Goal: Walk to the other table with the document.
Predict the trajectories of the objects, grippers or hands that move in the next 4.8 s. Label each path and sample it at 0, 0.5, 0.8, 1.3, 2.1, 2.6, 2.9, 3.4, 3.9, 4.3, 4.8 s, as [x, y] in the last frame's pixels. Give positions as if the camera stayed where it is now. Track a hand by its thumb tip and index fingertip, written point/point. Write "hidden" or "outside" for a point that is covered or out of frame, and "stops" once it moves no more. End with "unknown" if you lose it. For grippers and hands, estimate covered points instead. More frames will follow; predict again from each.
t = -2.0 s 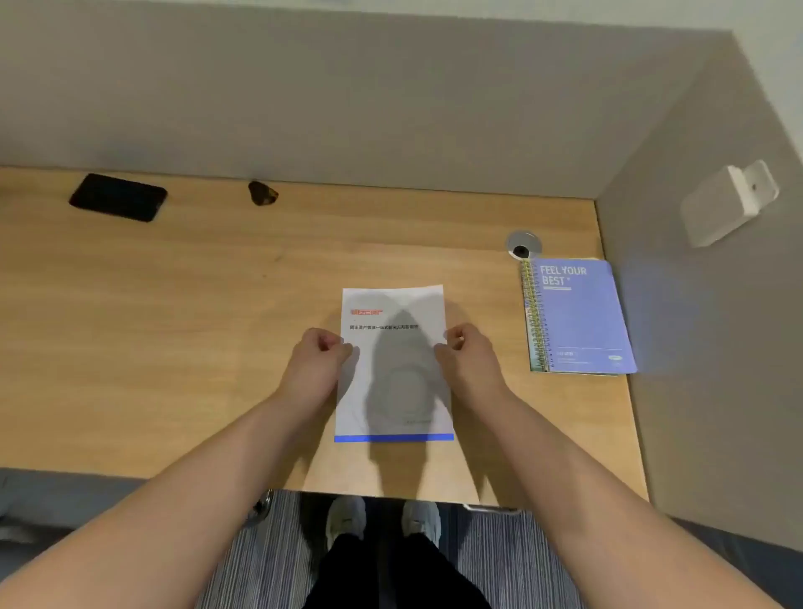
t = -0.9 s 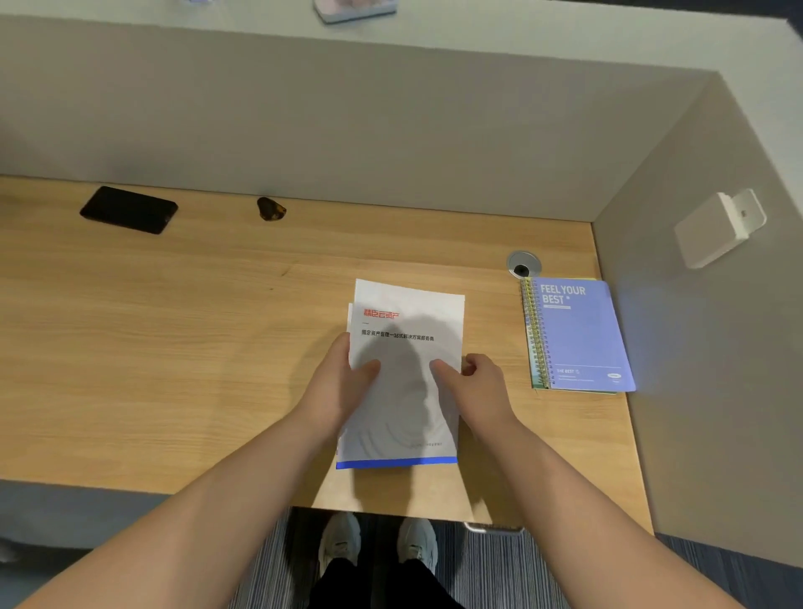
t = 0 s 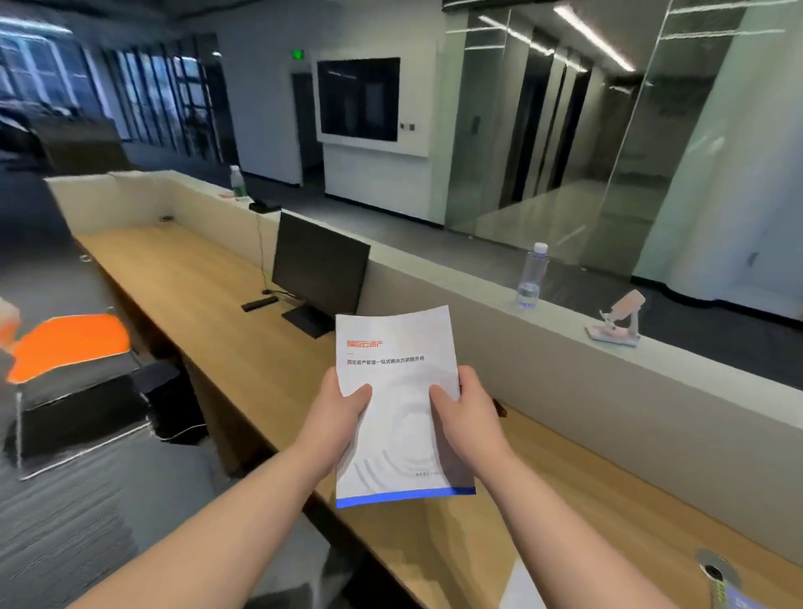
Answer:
white booklet with blue stripe: [400, 407] outside outside outside outside outside outside outside outside outside outside
left hand: [368, 387]/[363, 369] outside outside outside outside outside outside outside outside outside outside
right hand: [440, 385]/[439, 378] outside outside outside outside outside outside outside outside outside outside

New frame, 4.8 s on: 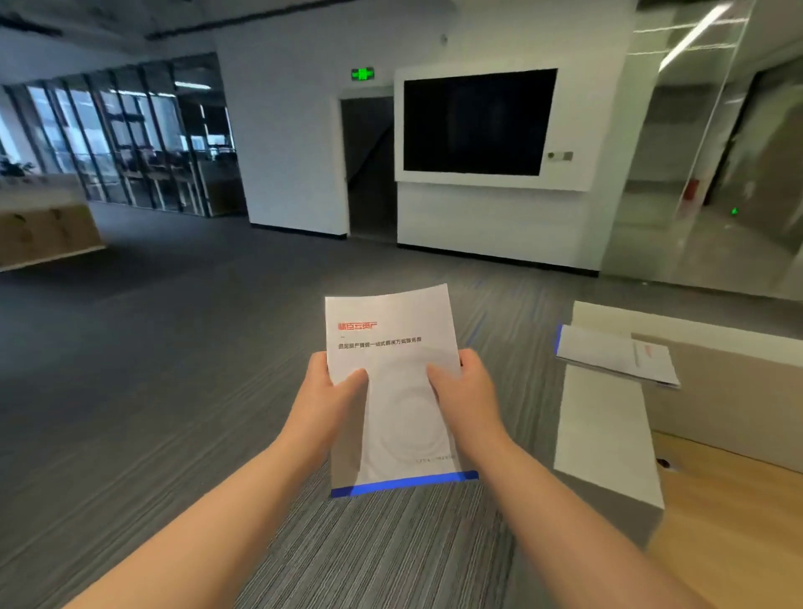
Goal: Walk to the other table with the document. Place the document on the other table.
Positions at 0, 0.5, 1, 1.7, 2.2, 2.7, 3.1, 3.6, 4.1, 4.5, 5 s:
white booklet with blue stripe: [397, 390] [427, 306] [488, 279] [566, 272] [625, 295] [614, 301] [609, 326] [612, 353] [607, 356] stops
left hand: [361, 368]/[351, 357] [409, 280]/[405, 272] [469, 259]/[470, 253] [571, 265]/[575, 262] [635, 284]/[645, 275] [630, 291]/[649, 291] [624, 316]/[643, 319] [622, 336]/[634, 340] [619, 341]/[630, 345] stops
right hand: [434, 366]/[437, 368] [453, 284]/[455, 283] [508, 265]/[510, 265] [590, 273]/[593, 271] [655, 305]/[658, 304] [634, 314]/[653, 318] [622, 335]/[642, 338] [627, 360]/[638, 375] [619, 361]/[618, 376] stops

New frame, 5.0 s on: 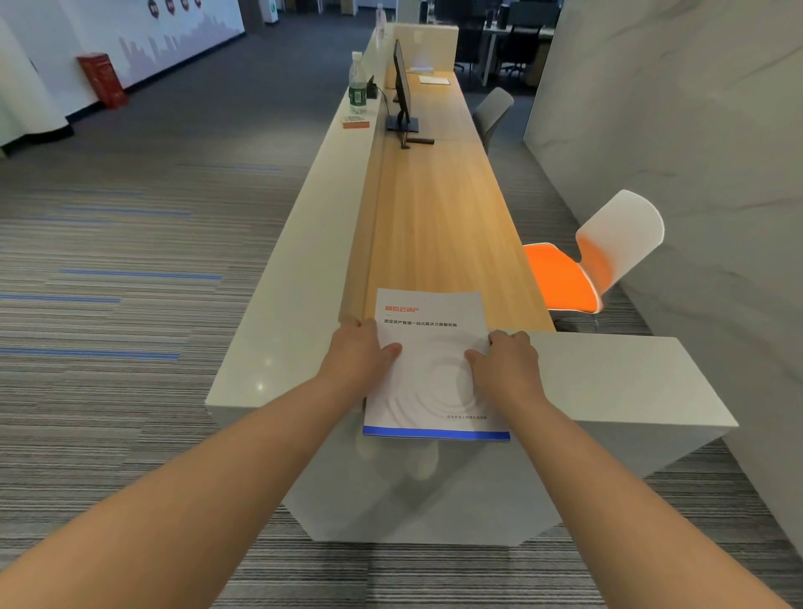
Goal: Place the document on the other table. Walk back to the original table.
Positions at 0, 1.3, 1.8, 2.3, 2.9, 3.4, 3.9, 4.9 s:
white booklet with blue stripe: [434, 363] [467, 347] hidden hidden hidden hidden hidden hidden
left hand: [395, 340]/[374, 334] outside outside outside outside outside [766, 119]/[758, 128] [660, 66]/[658, 72]
right hand: [473, 345]/[487, 348] outside outside outside outside outside outside [670, 60]/[664, 65]

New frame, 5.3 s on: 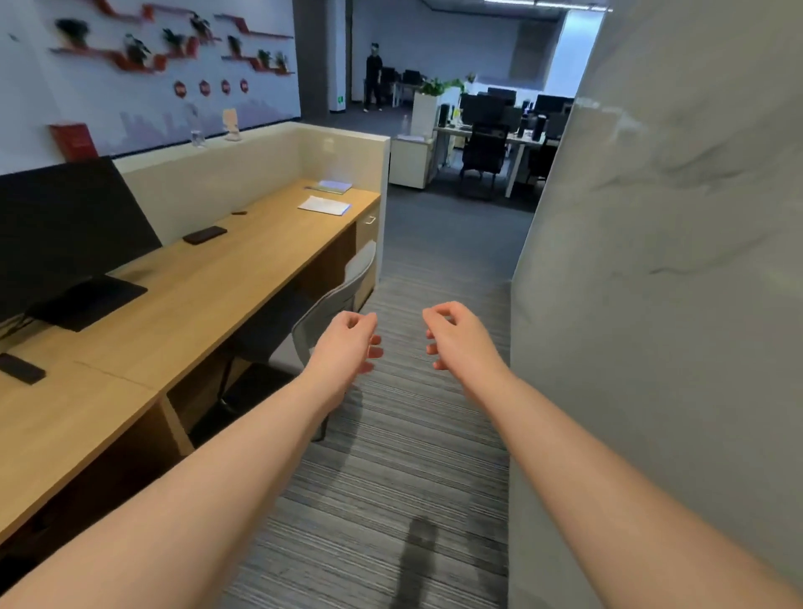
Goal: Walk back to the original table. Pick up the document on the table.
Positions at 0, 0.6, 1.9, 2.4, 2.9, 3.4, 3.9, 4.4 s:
left hand: [374, 312]/[375, 318] [426, 216]/[422, 224] [378, 145]/[377, 151] [362, 141]/[361, 148] [331, 150]/[332, 155] [318, 167]/[319, 174] [313, 189]/[316, 193] [323, 199]/[318, 209]
right hand: [425, 307]/[423, 313] [460, 212]/[457, 218] [400, 139]/[398, 143] [378, 132]/[376, 136] [347, 142]/[345, 146] [329, 158]/[327, 162] [325, 182]/[324, 186] [330, 196]/[330, 197]

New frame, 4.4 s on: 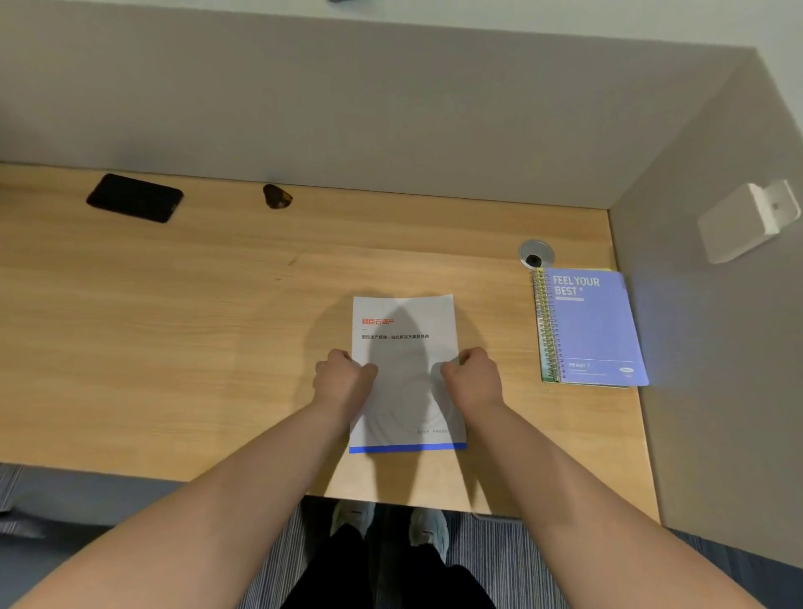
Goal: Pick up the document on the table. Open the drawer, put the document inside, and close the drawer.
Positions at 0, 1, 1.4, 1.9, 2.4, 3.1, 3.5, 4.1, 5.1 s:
white booklet with blue stripe: [406, 373] [421, 295] [462, 321] [477, 552] outside outside outside outside outside
wooden drawer with metal handle: [493, 506] [493, 506] [493, 506] [493, 506] [493, 506] [493, 506] [493, 506] [499, 512] [495, 537]
left hand: [374, 366]/[355, 363] [375, 283]/[361, 266] [394, 302]/[375, 275] [399, 554]/[377, 519] outside outside outside [513, 570]/[495, 546] [505, 598]/[491, 560]
right hand: [450, 367]/[455, 366] [465, 296]/[468, 295] [528, 332]/[535, 308] [554, 595]/[575, 547] outside outside outside outside outside

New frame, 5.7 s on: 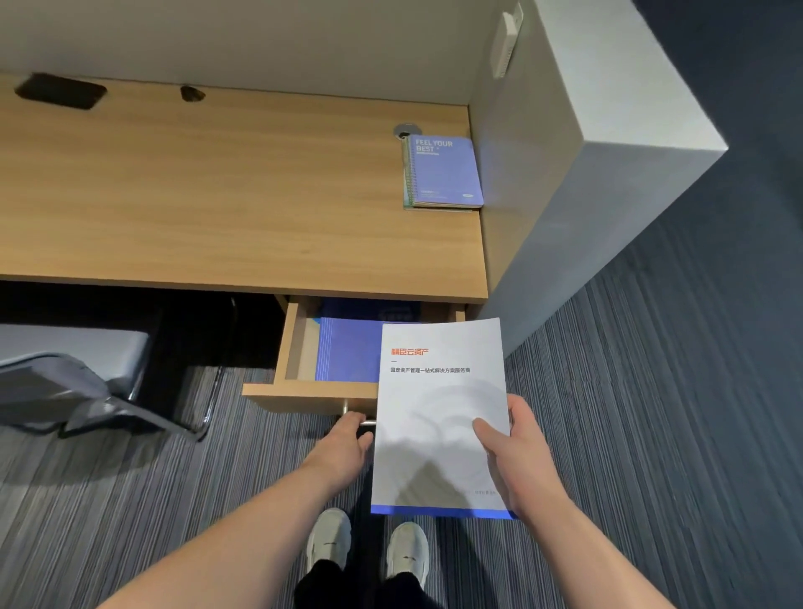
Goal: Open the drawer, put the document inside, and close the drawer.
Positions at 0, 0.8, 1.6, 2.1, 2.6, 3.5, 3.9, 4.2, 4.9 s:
white booklet with blue stripe: [442, 418] [378, 376] [381, 370] [372, 347] [374, 346] [377, 341] [377, 341] [377, 341] hidden
wooden drawer with metal handle: [361, 401] [372, 407] [372, 407] [372, 407] [372, 407] [372, 407] [372, 406] [373, 384] [376, 315]
left hand: [372, 430]/[366, 421] [320, 370]/[308, 353] [331, 366]/[326, 348] [328, 336]/[324, 322] [330, 350]/[334, 336] [329, 333]/[316, 326] [321, 404]/[302, 408] [318, 359]/[305, 360] [335, 283]/[331, 288]
right hand: [476, 426]/[478, 403] [417, 376]/[418, 352] [426, 380]/[416, 363] [412, 362]/[399, 339] [406, 352]/[407, 328] [436, 337]/[437, 315] [421, 426]/[432, 417] [406, 397]/[420, 383] [395, 329]/[413, 314]

